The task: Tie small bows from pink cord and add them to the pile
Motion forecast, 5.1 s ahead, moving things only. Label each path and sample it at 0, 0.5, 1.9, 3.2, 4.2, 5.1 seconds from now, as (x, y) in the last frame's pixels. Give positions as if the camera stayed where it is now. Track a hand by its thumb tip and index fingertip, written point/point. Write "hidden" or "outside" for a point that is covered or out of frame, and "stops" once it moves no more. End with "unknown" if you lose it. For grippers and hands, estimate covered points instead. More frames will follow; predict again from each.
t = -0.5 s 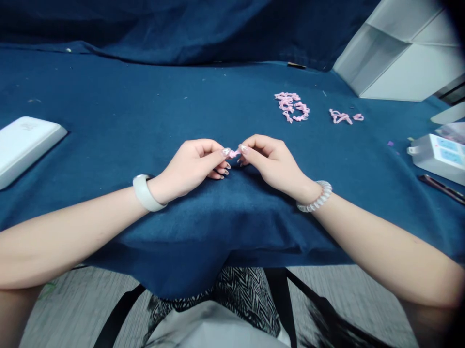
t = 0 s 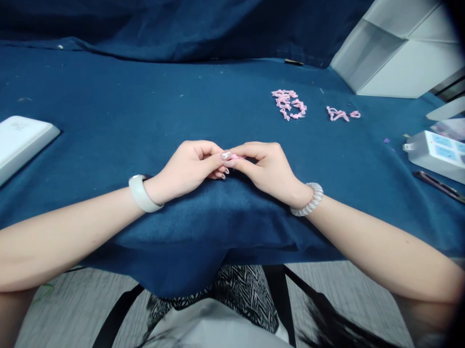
left hand: (238, 156)/(226, 167) (231, 150)/(222, 163) (231, 149)/(219, 165) (231, 154)/(223, 164) (228, 134)/(223, 170) (230, 164)/(225, 171)
right hand: (225, 161)/(220, 161) (225, 160)/(224, 153) (224, 165)/(225, 154) (234, 144)/(230, 151) (233, 154)/(227, 157) (236, 149)/(229, 140)

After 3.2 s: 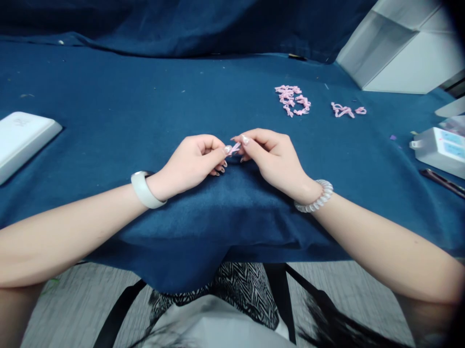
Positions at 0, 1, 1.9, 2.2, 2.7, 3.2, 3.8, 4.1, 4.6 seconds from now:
small pink cord bow: (233, 149) (229, 155) stops
left hand: (233, 150)/(225, 161) (230, 130)/(225, 167) (232, 161)/(227, 168) (231, 162)/(229, 166) (229, 163)/(229, 165) (229, 164)/(230, 167) (229, 165)/(231, 167) (228, 167)/(232, 166) (233, 158)/(232, 161)
right hand: (237, 141)/(232, 148) (235, 150)/(229, 153) (238, 145)/(231, 136) (232, 152)/(234, 162) (232, 151)/(234, 161) (232, 151)/(231, 158) (232, 155)/(227, 158) stops

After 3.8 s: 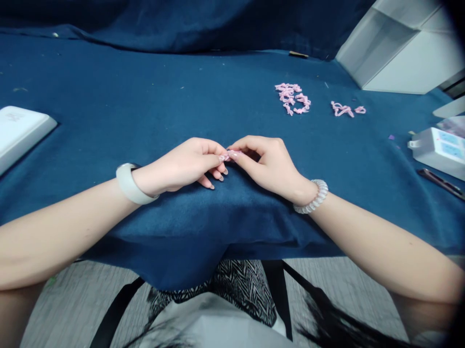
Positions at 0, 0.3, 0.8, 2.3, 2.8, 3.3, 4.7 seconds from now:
left hand: (227, 163)/(230, 165) (227, 165)/(231, 164) (232, 156)/(231, 159) (231, 163)/(230, 165) (232, 162)/(229, 165) (236, 143)/(229, 157) (237, 158)/(228, 163)

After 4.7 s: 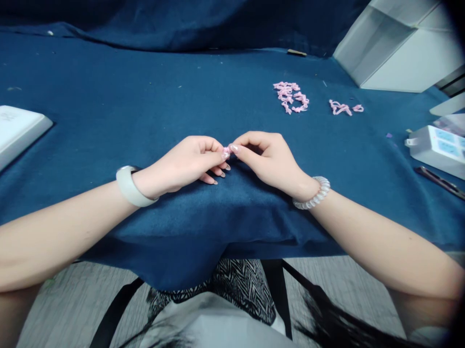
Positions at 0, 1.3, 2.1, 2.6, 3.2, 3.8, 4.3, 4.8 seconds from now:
left hand: (236, 157)/(227, 162) (240, 158)/(230, 165) (232, 150)/(229, 164) (239, 146)/(230, 160) (236, 151)/(230, 163) (236, 146)/(229, 162) (231, 150)/(227, 164) (230, 139)/(228, 155)
right hand: (231, 148)/(228, 156) (229, 149)/(232, 155) (231, 150)/(232, 158) (231, 147)/(236, 158) (227, 145)/(239, 159) (229, 146)/(238, 158) (231, 150)/(234, 158) (230, 146)/(235, 154)

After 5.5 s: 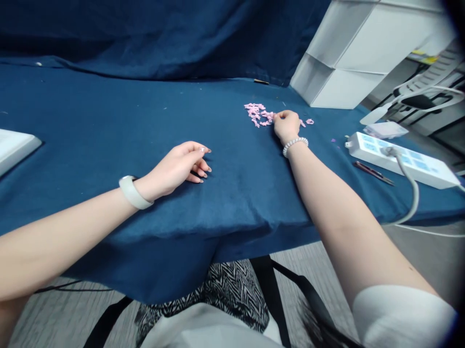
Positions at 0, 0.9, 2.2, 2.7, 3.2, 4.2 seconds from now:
length of pink cord: hidden hidden outside outside outside (204, 166)
right hand: (275, 116)/(273, 120) (258, 124)/(262, 113) (250, 131)/(254, 114) (250, 131)/(255, 115) (252, 120)/(271, 95) (197, 147)/(210, 161)

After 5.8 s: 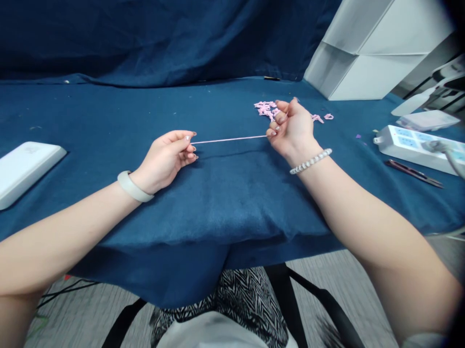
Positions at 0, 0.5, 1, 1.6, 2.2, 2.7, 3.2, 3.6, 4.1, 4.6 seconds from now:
length of pink cord: (230, 139) (223, 142) (227, 164) (212, 159) (207, 161) (206, 162) (204, 158) stops
left hand: (193, 141)/(195, 135) (188, 127)/(184, 128) (206, 149)/(208, 133) (203, 143)/(206, 141) (209, 149)/(207, 149) (208, 147)/(203, 155) (211, 145)/(210, 151) (210, 148)/(213, 151) (213, 151)/(216, 162) (216, 155)/(213, 171)
right hand: (292, 93)/(278, 103) (264, 108)/(253, 116) (233, 124)/(229, 132) (221, 135)/(219, 140) (209, 149)/(214, 152) (209, 148)/(212, 156) (206, 155)/(210, 163) (201, 155)/(209, 166) (201, 160)/(209, 171) (198, 166)/(207, 175)

